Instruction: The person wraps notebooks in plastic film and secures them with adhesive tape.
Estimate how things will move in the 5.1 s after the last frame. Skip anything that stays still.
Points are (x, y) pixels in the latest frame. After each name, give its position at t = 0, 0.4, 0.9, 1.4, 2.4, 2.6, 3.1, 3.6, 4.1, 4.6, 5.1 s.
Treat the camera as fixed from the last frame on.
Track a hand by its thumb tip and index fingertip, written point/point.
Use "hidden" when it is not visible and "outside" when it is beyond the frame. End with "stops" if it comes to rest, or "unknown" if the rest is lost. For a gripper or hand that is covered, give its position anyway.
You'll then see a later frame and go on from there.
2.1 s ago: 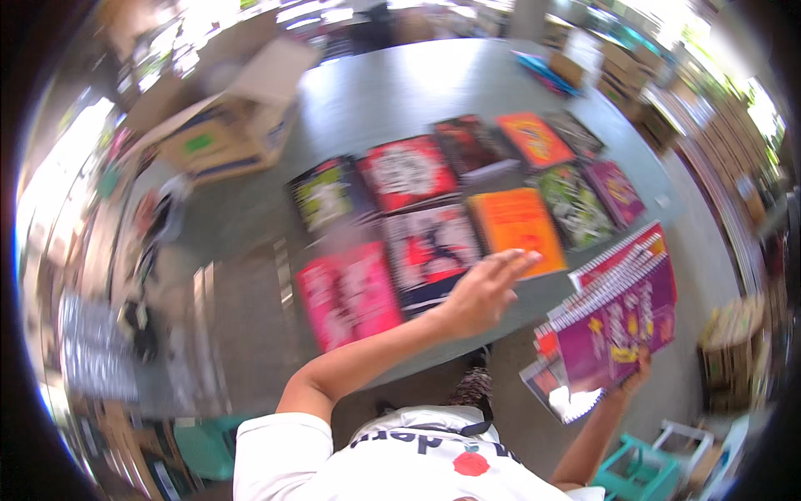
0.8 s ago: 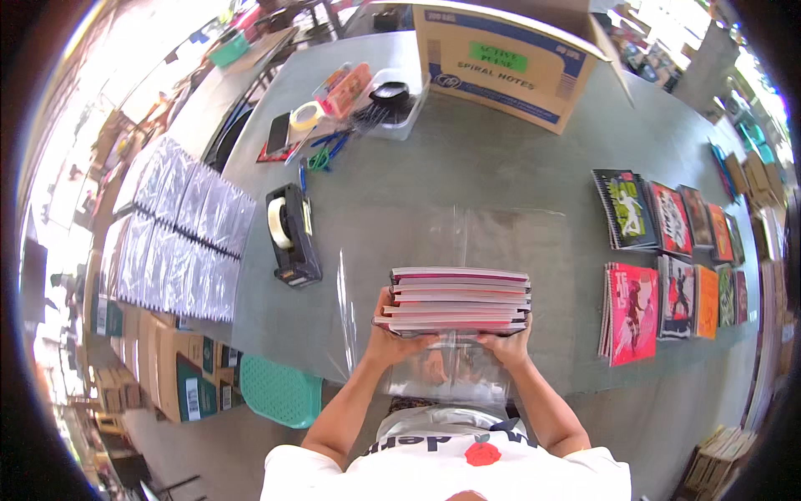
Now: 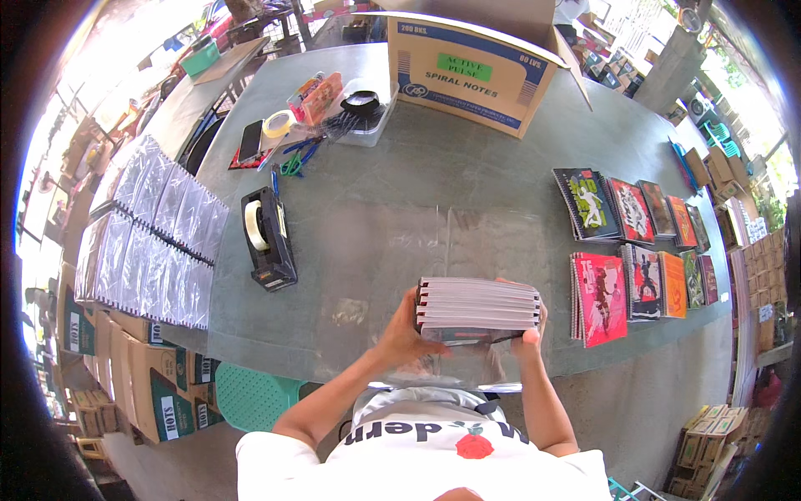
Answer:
stack of spiral notebooks: (478, 309) (456, 322) (469, 335) (463, 293) (464, 296) (464, 296) (464, 296) (456, 294) stops
clear plastic film sheet: (432, 288) (432, 288) (432, 288) (432, 288) (447, 298) (446, 299) (451, 299) (445, 296) (440, 300) (423, 296) (412, 290)
left hand: (452, 345)/(429, 292) (417, 351)/(414, 313) (427, 354)/(423, 318) (440, 341)/(431, 321) (512, 399)/(516, 394) (484, 400)/(489, 394) (431, 282)/(424, 267) (438, 274)/(419, 242) (484, 274)/(484, 231) (492, 224)/(492, 221) (360, 227)/(356, 220)
right hand: (531, 340)/(512, 287) (474, 358)/(494, 302) (475, 352)/(477, 338) (472, 316)/(488, 340) (539, 315)/(539, 305) (549, 312)/(541, 312) (537, 298)/(540, 308) (489, 306)/(499, 312) (462, 315)/(462, 311) (451, 315)/(457, 298) (456, 306)/(461, 279)

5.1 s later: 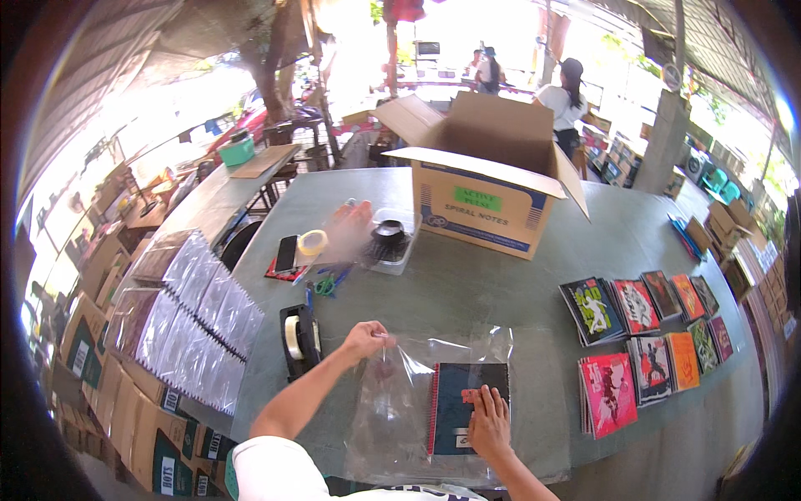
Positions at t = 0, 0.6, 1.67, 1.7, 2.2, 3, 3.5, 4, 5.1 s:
stack of spiral notebooks: (468, 407) (468, 407) (468, 407) (468, 407) (468, 407) (468, 407) (468, 407) (470, 410) (491, 406)
clear plastic film sheet: (432, 403) (444, 414) (448, 405) (449, 405) (472, 406) (474, 410) (471, 407) (469, 404) (484, 412)
left hand: (386, 348)/(382, 341) (445, 407)/(435, 413) (443, 353)/(441, 350) (451, 348)/(450, 346) (430, 463)/(438, 437) (299, 385)/(302, 393) (490, 397)/(479, 394) (455, 393)/(428, 382) (459, 480)/(486, 466)
right hand: (472, 417)/(477, 393) (484, 436)/(481, 384) (476, 441)/(477, 416) (476, 441)/(477, 416) (480, 439)/(480, 415) (483, 411)/(487, 403) (479, 422)/(494, 364) (487, 408)/(510, 382) (472, 353)/(468, 355)

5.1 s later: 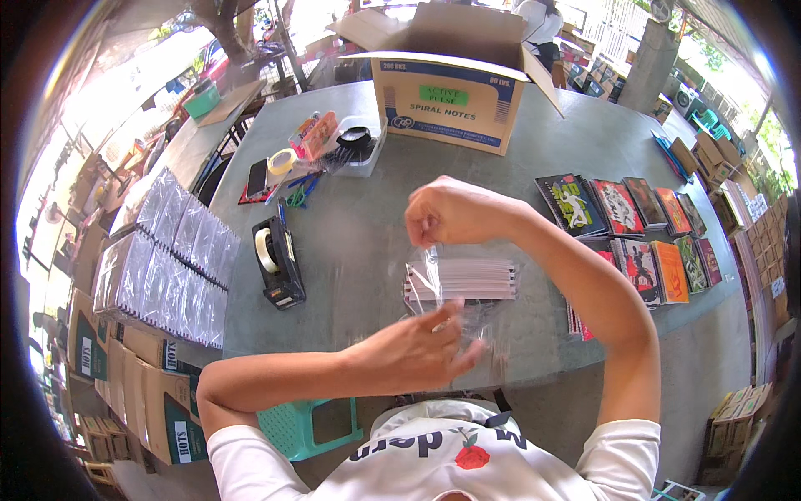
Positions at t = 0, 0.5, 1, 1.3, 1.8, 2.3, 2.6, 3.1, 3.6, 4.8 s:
stack of spiral notebooks: (461, 286) (460, 293) (462, 293) (460, 289) (463, 280) (455, 300) (457, 299) (443, 300) (450, 297) (480, 306)
clear plastic film sheet: (453, 291) (463, 302) (461, 303) (463, 291) (463, 278) (455, 305) (457, 306) (444, 305) (452, 304) (480, 299)
left hand: (437, 374)/(463, 357) (447, 372)/(485, 356) (463, 284)/(460, 284) (439, 297)/(446, 278) (450, 289)/(443, 256) (436, 336)/(449, 321) (421, 335)/(434, 320) (276, 275)/(278, 283) (423, 326)/(428, 337) (426, 276)/(426, 277)
right hand: (434, 226)/(429, 228) (497, 321)/(509, 294) (480, 316)/(468, 298) (472, 317)/(465, 300) (481, 286)/(487, 252) (488, 321)/(469, 295) (468, 323)/(448, 290) (488, 318)/(456, 290) (480, 315)/(447, 288) (562, 267)/(532, 271)

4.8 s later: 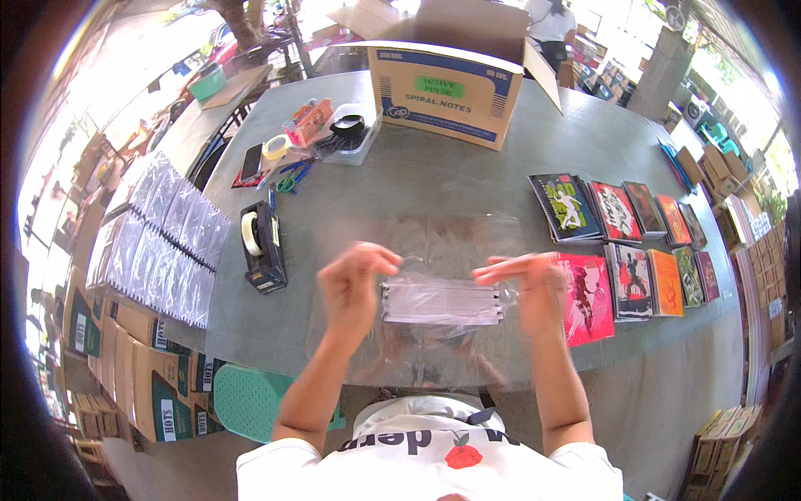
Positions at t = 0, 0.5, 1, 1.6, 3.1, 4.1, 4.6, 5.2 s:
clear plastic film sheet: (442, 294) (439, 318) (442, 308) (451, 311) (439, 301) (437, 301) (439, 294) (443, 294)
left hand: (383, 267)/(388, 268) (424, 420)/(422, 406) (454, 242)/(461, 200) (420, 351)/(455, 330) (416, 294)/(422, 291) (424, 272)/(426, 240) (434, 320)/(416, 260) (419, 304)/(430, 280)
right hand: (535, 266)/(504, 269) (477, 336)/(493, 308) (487, 342)/(518, 309) (481, 358)/(507, 330) (470, 327)/(458, 301) (455, 331)/(441, 312) (451, 320)/(449, 307) (451, 297)/(441, 275)

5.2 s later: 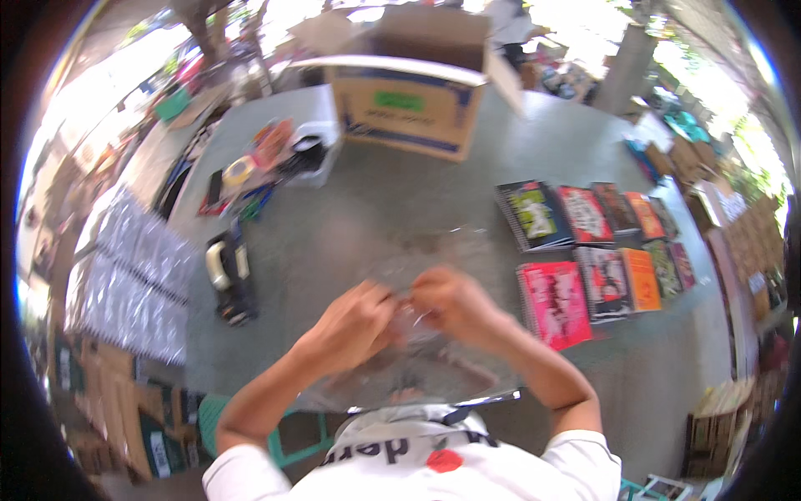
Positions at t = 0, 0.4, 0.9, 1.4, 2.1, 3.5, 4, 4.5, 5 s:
stack of spiral notebooks: (411, 319) (412, 325) (399, 332) (405, 326) (403, 330) hidden hidden hidden hidden
clear plastic film sheet: (411, 319) (412, 325) (400, 334) (406, 328) (403, 333) hidden hidden hidden hidden
pink tennis notebook: (557, 303) (557, 303) (557, 303) (557, 303) (557, 303) (557, 303) (558, 305) (602, 326) (637, 268)
navy and lime badminton notebook: (533, 215) (533, 215) (533, 215) (533, 215) (533, 215) (533, 215) (533, 215) (542, 205) (519, 201)
left hand: (388, 331)/(396, 308) (398, 364)/(402, 357) (210, 301)/(211, 305) (239, 327)/(237, 331) (380, 359)/(375, 365) (69, 212)/(55, 216) (526, 290)/(491, 258) (563, 242)/(564, 228) (527, 210)/(520, 191)
right hand: (420, 321)/(408, 300) (426, 345)/(395, 320) (441, 343)/(403, 328) (445, 338)/(407, 324) (421, 346)/(406, 332) (463, 371)/(460, 354) (586, 441)/(589, 432) (603, 312)/(605, 296) (640, 290)/(634, 281)

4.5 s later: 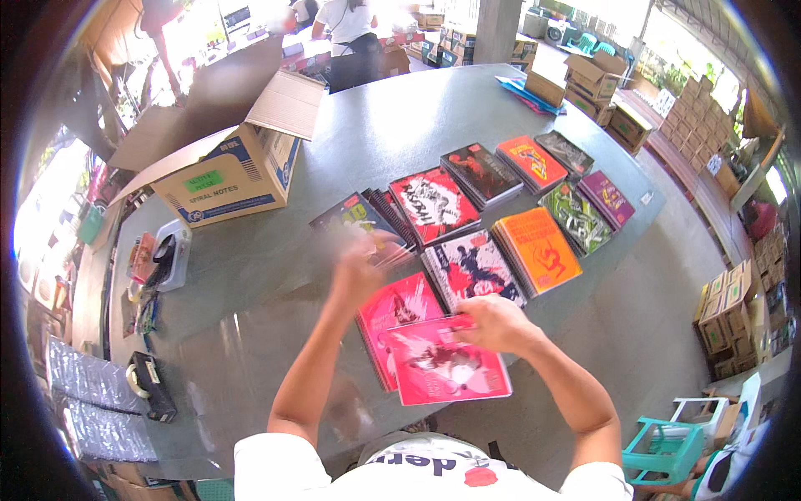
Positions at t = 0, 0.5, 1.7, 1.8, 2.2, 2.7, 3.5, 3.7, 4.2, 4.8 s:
pink tennis notebook: (448, 359) (525, 241) hidden hidden hidden hidden hidden hidden hidden hidden
white and navy karate notebook: (473, 268) (473, 268) (576, 224) (575, 226) (574, 201) hidden hidden hidden hidden hidden
red baseball notebook: (433, 204) (433, 204) (416, 204) (425, 199) (582, 244) (602, 260) hidden hidden hidden hidden
black and red basketball notebook: (482, 174) (482, 174) (482, 174) (482, 174) (482, 174) (572, 209) hidden hidden hidden hidden
orange gymnastics notebook: (538, 249) (538, 249) (538, 249) (538, 249) (538, 249) (538, 249) (605, 262) (600, 251) (606, 280) (601, 294)
green soccer notebook: (577, 217) (577, 217) (577, 217) (577, 217) (577, 217) (571, 214) (562, 210) (567, 207) (619, 211) (597, 257)
left hand: (381, 265)/(376, 249) (342, 239)/(326, 222) (406, 237)/(377, 233) (409, 218)/(387, 207) (543, 186)/(536, 169) (580, 246)/(577, 224) (542, 213)/(528, 203) (552, 207)/(541, 201) (585, 182)/(583, 178) (532, 184)/(526, 177)
right hand: (461, 332)/(463, 309) (539, 266)/(530, 255) (589, 230)/(574, 218) (588, 234)/(577, 222) (600, 215)/(579, 222) (628, 231)/(604, 237) (616, 257)/(605, 255) (616, 251)/(602, 251) (628, 253)/(609, 254) (610, 260)/(603, 258)

